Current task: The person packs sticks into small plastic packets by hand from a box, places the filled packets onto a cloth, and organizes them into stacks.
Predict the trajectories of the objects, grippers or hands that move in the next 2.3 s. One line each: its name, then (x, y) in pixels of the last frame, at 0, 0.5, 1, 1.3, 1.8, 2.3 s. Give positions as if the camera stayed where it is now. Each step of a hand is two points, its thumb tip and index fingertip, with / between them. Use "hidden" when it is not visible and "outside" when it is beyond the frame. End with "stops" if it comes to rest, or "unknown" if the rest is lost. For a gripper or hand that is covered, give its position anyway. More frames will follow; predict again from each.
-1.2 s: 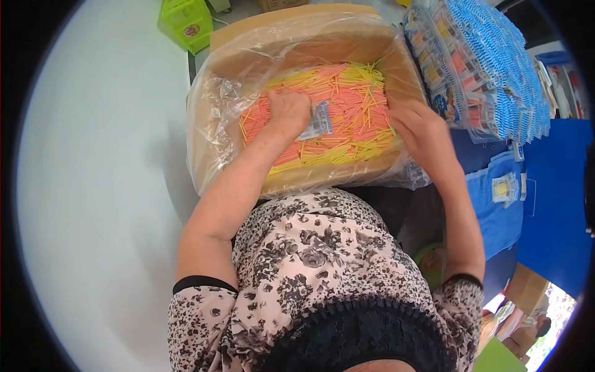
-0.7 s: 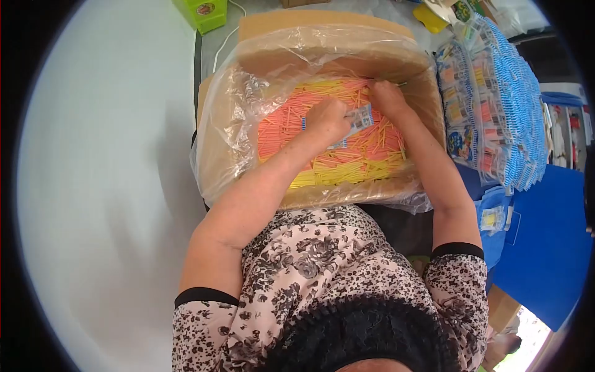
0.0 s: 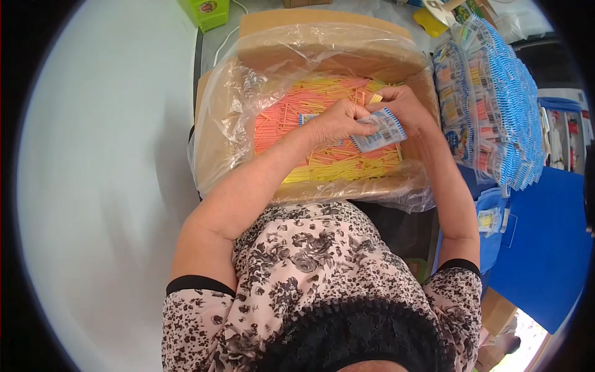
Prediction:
small clear packet with blue striped edge: (377, 130) (378, 131) (379, 147) (374, 144) (377, 126) (383, 125)
bunch of yellow and pink sticks: (375, 100) (378, 110) (381, 121) (387, 133) (396, 151) (422, 133)
left hand: (373, 131)/(375, 132) (377, 135)/(378, 135) (369, 142)/(375, 137) (374, 141)/(381, 137) (374, 125)/(372, 130) (377, 130)/(379, 125)
right hand: (372, 105)/(369, 103) (374, 130)/(371, 86) (392, 111)/(390, 102) (363, 107)/(377, 109) (398, 127)/(404, 134) (425, 106)/(428, 122)

